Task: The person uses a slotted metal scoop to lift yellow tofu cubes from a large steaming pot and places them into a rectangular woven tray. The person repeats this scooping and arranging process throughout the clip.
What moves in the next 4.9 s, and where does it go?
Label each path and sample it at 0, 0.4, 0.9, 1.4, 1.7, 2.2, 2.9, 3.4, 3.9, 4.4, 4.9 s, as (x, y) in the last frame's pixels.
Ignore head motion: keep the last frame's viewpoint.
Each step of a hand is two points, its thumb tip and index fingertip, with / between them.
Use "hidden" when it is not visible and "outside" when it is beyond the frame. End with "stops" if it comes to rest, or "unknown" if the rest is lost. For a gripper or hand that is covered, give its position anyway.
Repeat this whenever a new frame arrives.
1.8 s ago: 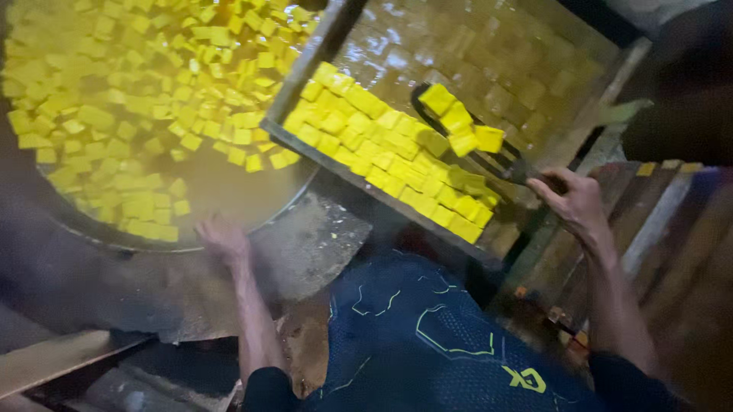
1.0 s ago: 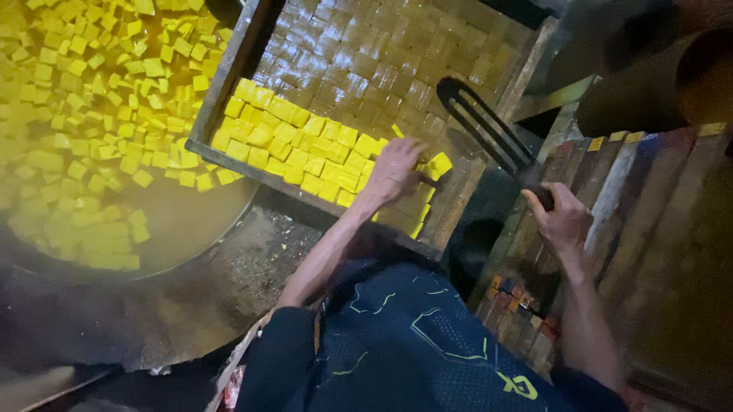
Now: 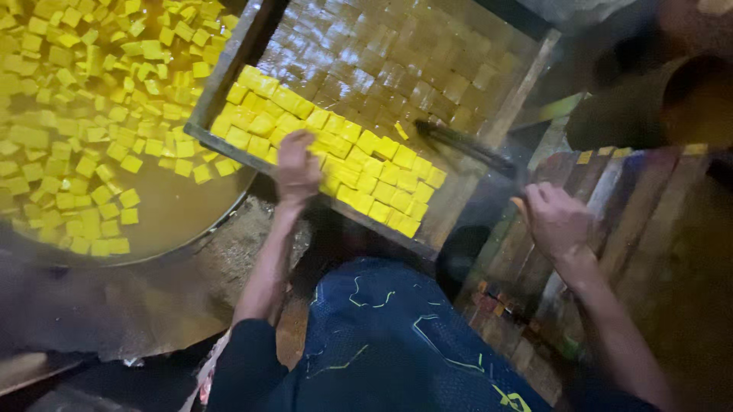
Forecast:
slotted metal scoop: (475, 153) (298, 141) (200, 178) (113, 147) (62, 107) (315, 74) (339, 69) (369, 86) (358, 70) (326, 50) (235, 101)
scoopful of yellow tofu cubes: hidden hidden hidden (82, 133) (18, 87) (276, 48) (274, 57) (301, 62) (294, 61) (262, 70) (262, 70)
left hand: (314, 154)/(311, 136) (168, 212)/(151, 208) (171, 223)/(146, 220) (166, 225)/(147, 222) (175, 228)/(157, 222) (184, 166)/(161, 155) (255, 53)/(250, 35) (287, 47)/(284, 44) (279, 27)/(279, 22) (291, 75)/(291, 61) (153, 165)/(150, 158)
right hand: (512, 204)/(534, 200) (351, 182)/(351, 175) (217, 185)/(235, 173) (148, 165)/(159, 164) (123, 141)/(132, 143) (350, 116)/(363, 111) (373, 118)/(383, 116) (400, 131)/(409, 128) (386, 119)/(397, 116) (363, 101)/(374, 97) (263, 138)/(270, 137)

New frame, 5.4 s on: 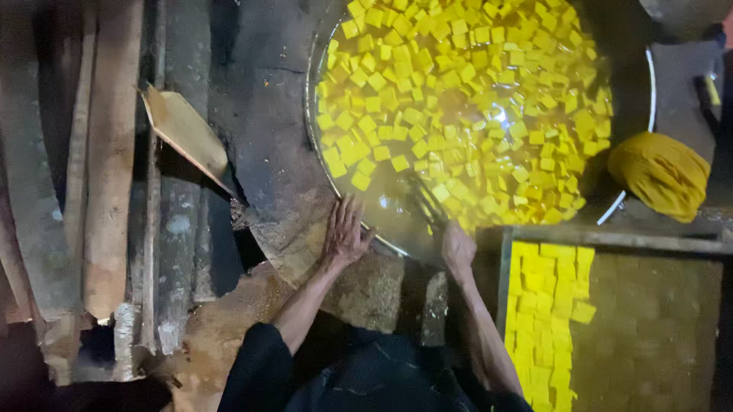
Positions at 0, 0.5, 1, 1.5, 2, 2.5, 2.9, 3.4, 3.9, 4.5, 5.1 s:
slotted metal scoop: (429, 206) (377, 134) (431, 173) (405, 191) (412, 153) (603, 385) (604, 407) outside outside (457, 243) (385, 166)
scoopful of yellow tofu cubes: hidden (374, 110) (429, 151) (386, 170) (404, 124) (613, 368) (607, 395) (603, 385) (587, 374) hidden hidden
left hand: (374, 225)/(358, 197) (373, 218)/(361, 194) (375, 232)/(362, 209) (378, 234)/(363, 211) (374, 230)/(362, 206) (479, 267)/(482, 248) (569, 331)/(579, 319) outside (593, 360)/(603, 353) (387, 237)/(376, 216) (376, 245)/(361, 219)
right hand: (439, 227)/(445, 225) (391, 172)/(392, 178) (433, 209)/(439, 215) (416, 212)/(425, 209) (434, 208)/(438, 209) outside outside outside outside (478, 303)/(477, 299) (394, 201)/(403, 199)

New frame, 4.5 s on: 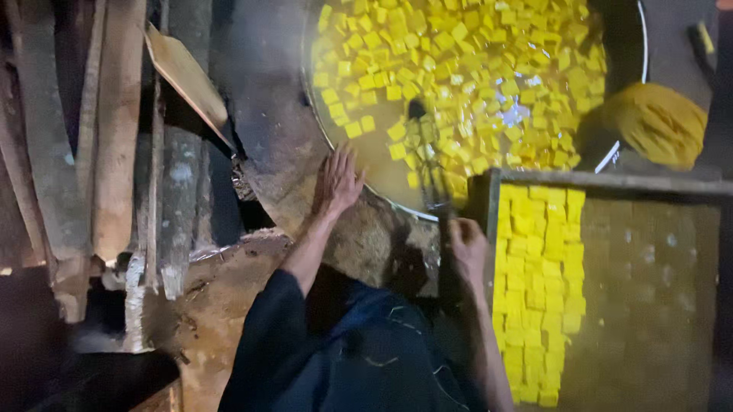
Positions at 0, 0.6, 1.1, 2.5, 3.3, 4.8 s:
slotted metal scoop: (431, 169) (363, 106) (392, 151) (576, 404) (596, 408) (346, 77)
scoopful of yellow tofu cubes: hidden (352, 76) hidden (560, 362) hidden hidden
left hand: (363, 170)/(352, 149) (351, 176)/(337, 154) (351, 172)/(338, 152) (499, 266)/(503, 245) (493, 335)/(514, 330) (342, 173)/(332, 154)
right hand: (452, 226)/(453, 225) (372, 139)/(382, 139) (402, 184)/(409, 189) outside outside (354, 109)/(364, 111)

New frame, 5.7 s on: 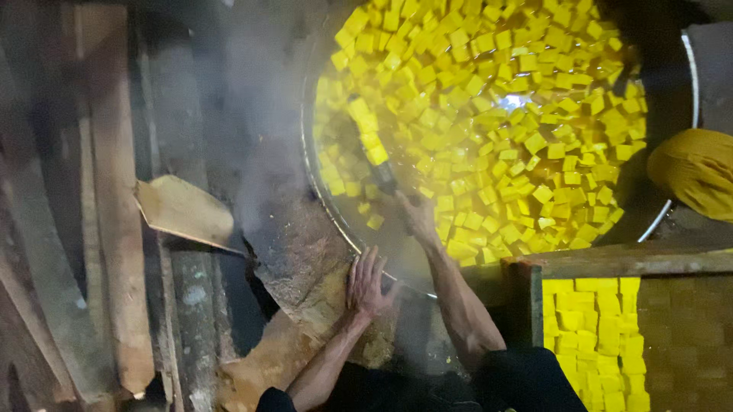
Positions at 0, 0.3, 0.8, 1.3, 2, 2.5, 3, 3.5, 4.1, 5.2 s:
slotted metal scoop: (376, 154) (422, 150) (679, 342) (663, 332) (655, 322) (434, 239) (404, 215) (403, 207) (403, 151) (672, 404)
scoopful of yellow tofu cubes: (368, 130) (407, 118) (683, 309) (635, 290) stops
scoopful of yellow tofu cubes: hidden hidden hidden hidden hidden hidden hidden hidden (398, 131) (638, 361)
left hand: (400, 282)/(382, 255) (392, 274)/(379, 251) (499, 289)/(497, 271) (604, 322)/(612, 305) (594, 319)/(590, 295) (396, 270)/(378, 250) (393, 270)/(376, 248) (393, 270)/(375, 247) (393, 272)/(376, 251) (566, 312)/(572, 300)
right hand: (400, 195)/(403, 196) (447, 220)/(443, 220) (670, 402)/(669, 401) (654, 388)/(671, 397) (648, 393)/(639, 388) (454, 264)/(470, 247) (430, 245)/(439, 249) (408, 218)/(413, 218) (415, 197)/(418, 198) outside

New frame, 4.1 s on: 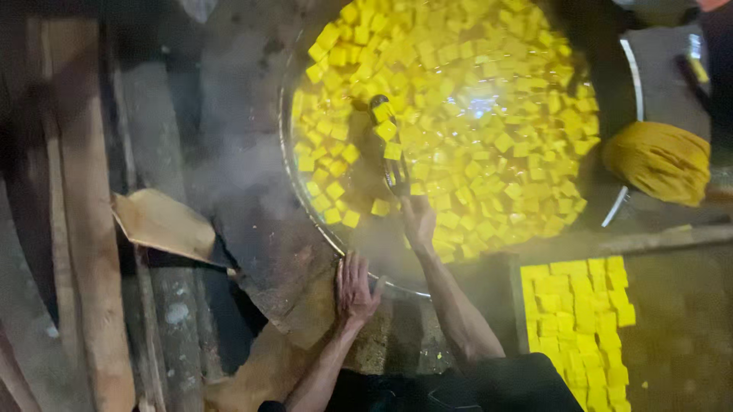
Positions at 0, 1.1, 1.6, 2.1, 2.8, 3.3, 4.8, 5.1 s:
slotted metal scoop: (392, 152) (655, 409) outside (653, 404) outside (683, 404) (509, 193) (638, 408)
scoopful of yellow tofu cubes: (387, 130) (624, 367) (599, 340) (625, 361) (639, 353) hidden hidden hidden
scoopful of yellow tofu cubes: hidden hidden hidden hidden hidden hidden (498, 163) (638, 371)
left hand: (381, 278)/(363, 256) (556, 320)/(561, 307) (588, 334)/(613, 321) (549, 309)/(564, 301) (620, 345)/(649, 345) (506, 279)/(511, 270) (367, 278)/(360, 259) (403, 269)/(399, 249)
right hand: (403, 200)/(407, 201) outside outside outside outside outside (515, 270)/(511, 266) outside

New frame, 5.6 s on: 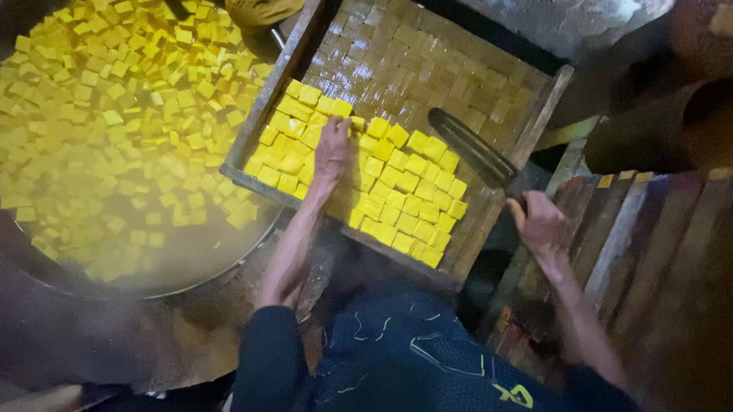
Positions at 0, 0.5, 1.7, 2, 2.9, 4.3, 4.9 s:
slotted metal scoop: (479, 154) (468, 157) (86, 211) (221, 156) (519, 224) (292, 213) (164, 248)
scoopful of yellow tofu cubes: hidden hidden (55, 198) (192, 136) (469, 227) hidden hidden
left hand: (351, 137)/(349, 122) (352, 143)/(358, 122) (173, 302)/(166, 297) (179, 294)/(173, 288) (433, 223)/(434, 204) (231, 277)/(221, 273) (173, 333)/(148, 332)
right hand: (509, 204)/(525, 201) (501, 210)/(514, 201) (141, 229)/(154, 227) (277, 195)/(285, 189) (544, 272)/(559, 268) (344, 260)/(345, 250) (181, 247)/(194, 235)

